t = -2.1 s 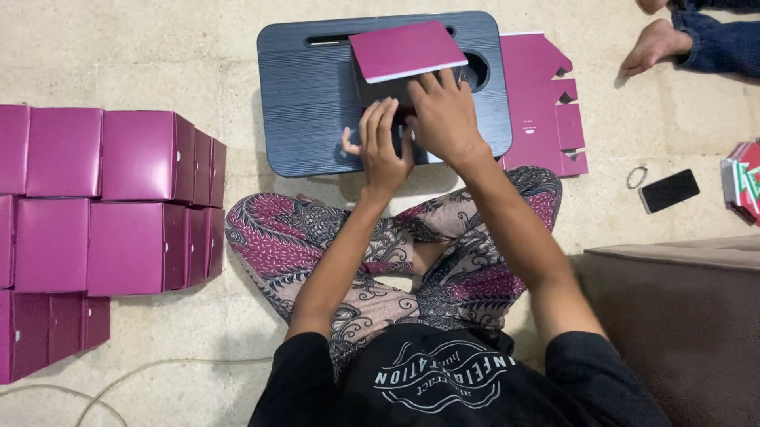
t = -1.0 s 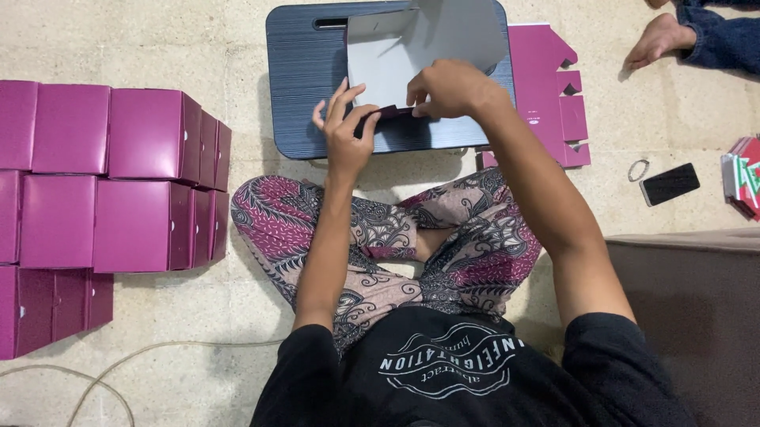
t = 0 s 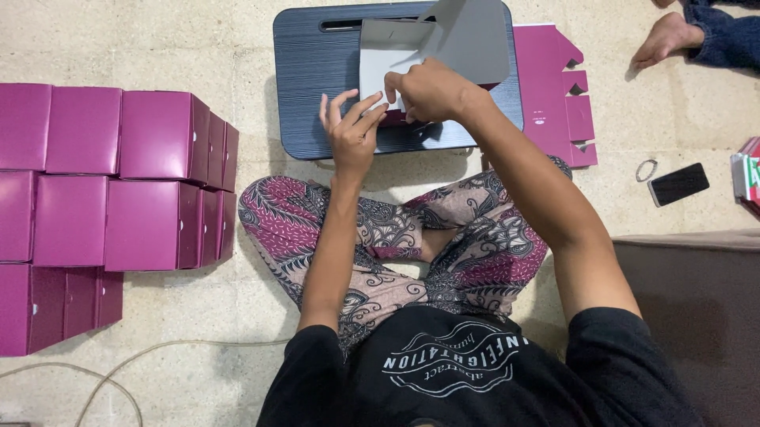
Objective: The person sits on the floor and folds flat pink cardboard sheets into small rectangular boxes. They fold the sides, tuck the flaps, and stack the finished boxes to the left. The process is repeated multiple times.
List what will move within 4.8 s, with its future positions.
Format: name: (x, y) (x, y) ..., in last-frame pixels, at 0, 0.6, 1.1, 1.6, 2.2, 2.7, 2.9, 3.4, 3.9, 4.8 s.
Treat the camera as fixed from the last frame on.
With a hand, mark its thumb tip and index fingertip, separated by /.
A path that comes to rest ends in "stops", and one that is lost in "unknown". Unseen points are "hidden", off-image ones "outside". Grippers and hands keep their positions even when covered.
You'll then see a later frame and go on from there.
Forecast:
pink cardboard box: (418, 66) (389, 77) (387, 73) (403, 79) (382, 70) (390, 93) (399, 122) (430, 283) (429, 297) (432, 289)
left hand: (383, 110)/(385, 105) (378, 112)/(379, 115) (383, 119)/(386, 122) (397, 123)/(398, 122) (396, 126)/(394, 125) (406, 156)/(407, 157) (414, 172)/(410, 168) (392, 220)/(395, 206) (381, 244)/(396, 238) (398, 246)/(389, 231)
right hand: (409, 116)/(394, 96) (410, 158)/(405, 149) (433, 116)/(437, 107) (429, 110)/(435, 102) (408, 129)/(407, 116) (409, 111)/(415, 88) (438, 97)/(444, 112) (449, 211)/(436, 204) (454, 231)/(443, 225) (445, 244)/(445, 222)

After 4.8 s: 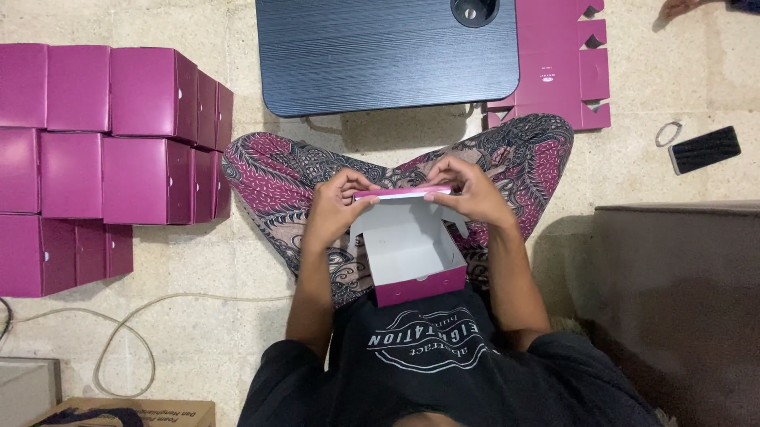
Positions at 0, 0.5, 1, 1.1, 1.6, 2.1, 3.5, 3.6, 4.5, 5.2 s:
pink cardboard box: (411, 246) (393, 215) (377, 24) (378, 18) (370, 8) (375, 34) (390, 51) stops
left hand: (377, 201)/(369, 185) (356, 177)/(343, 161) (326, 52)/(325, 33) (331, 48)/(330, 38) outside (317, 18)/(321, 9) (346, 63)/(338, 67) (346, 63)/(340, 68) (349, 64)/(343, 64) (352, 67)/(347, 73)
right hand: (427, 200)/(428, 178) (445, 185)/(444, 178) (445, 34)/(444, 47) (437, 38)/(439, 50) (441, 32)/(448, 37) (446, 36)/(450, 44) (458, 33)/(458, 27) (455, 37)/(456, 29) stops

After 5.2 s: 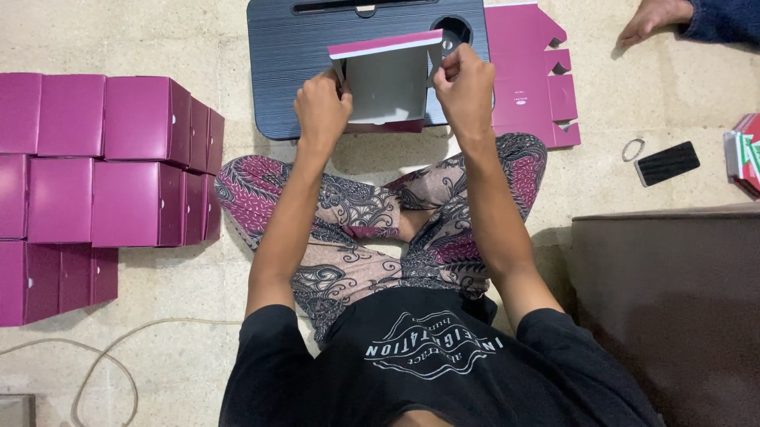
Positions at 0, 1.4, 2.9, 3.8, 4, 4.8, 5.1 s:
pink cardboard box: (386, 83) (421, 81) (408, 92) (401, 83) (400, 85) (281, 201) (145, 310)
left hand: (345, 95)/(340, 101) (369, 104)/(367, 99) (351, 98)/(350, 94) (378, 114)/(383, 107) (374, 129)/(374, 114) (233, 274)/(199, 265) (139, 366)/(153, 355)
right hand: (441, 70)/(441, 67) (463, 65)/(462, 60) (442, 92)/(451, 92) (434, 114)/(428, 103) (425, 120)/(421, 104) (378, 191)/(364, 166) (385, 179)/(377, 173)

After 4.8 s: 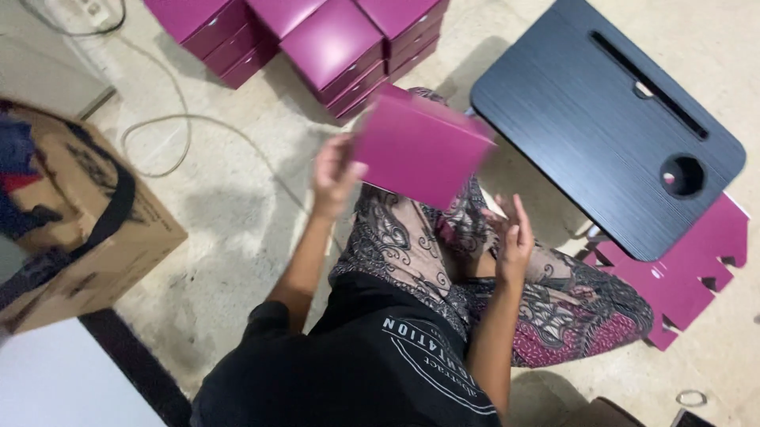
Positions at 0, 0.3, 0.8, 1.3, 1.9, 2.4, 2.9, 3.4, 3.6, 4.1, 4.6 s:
pink cardboard box: (418, 148) (241, 114) (267, 90) (271, 81) (271, 82) (270, 81) (266, 95) stops
flat pink cardboard sheet: (677, 270) (677, 270) (677, 270) (677, 270) (677, 270) (677, 270) (677, 270) (677, 270) (677, 270) (680, 266) (705, 268)
left hand: (365, 166)/(351, 135) (224, 150)/(233, 151) (247, 113)/(246, 120) (250, 102)/(253, 113) (262, 108)/(258, 114) (264, 103)/(258, 106) (279, 107)/(256, 117) (570, 277)/(580, 279) (663, 313)/(677, 301) (649, 273)/(635, 232) (657, 279)/(655, 236)
right hand: (515, 224)/(519, 195) (509, 217)/(506, 206) (505, 218)/(502, 210) (505, 219)/(502, 211) (504, 220)/(501, 213) (503, 217)/(500, 210) (528, 232)/(528, 224) outside (737, 324)/(748, 330) (710, 307)/(727, 325) (747, 321)/(747, 330)

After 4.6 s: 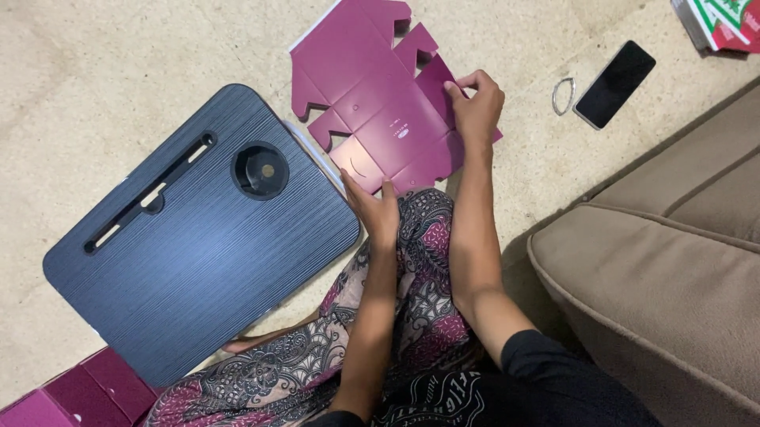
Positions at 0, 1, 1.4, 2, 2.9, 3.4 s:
flat pink cardboard sheet: (386, 107) (347, 134) (271, 237) (246, 270) (259, 248) (255, 258)
left hand: (386, 179)/(339, 170) (426, 292)/(326, 259) (262, 325)/(240, 308) (159, 356)/(134, 358) (135, 189)/(117, 183) (146, 242)/(140, 244)
right hand: (447, 82)/(456, 88) (326, 270)/(337, 262) (268, 354)/(257, 344) (203, 345)/(194, 304) (209, 327)/(194, 289) (196, 321)/(188, 275)

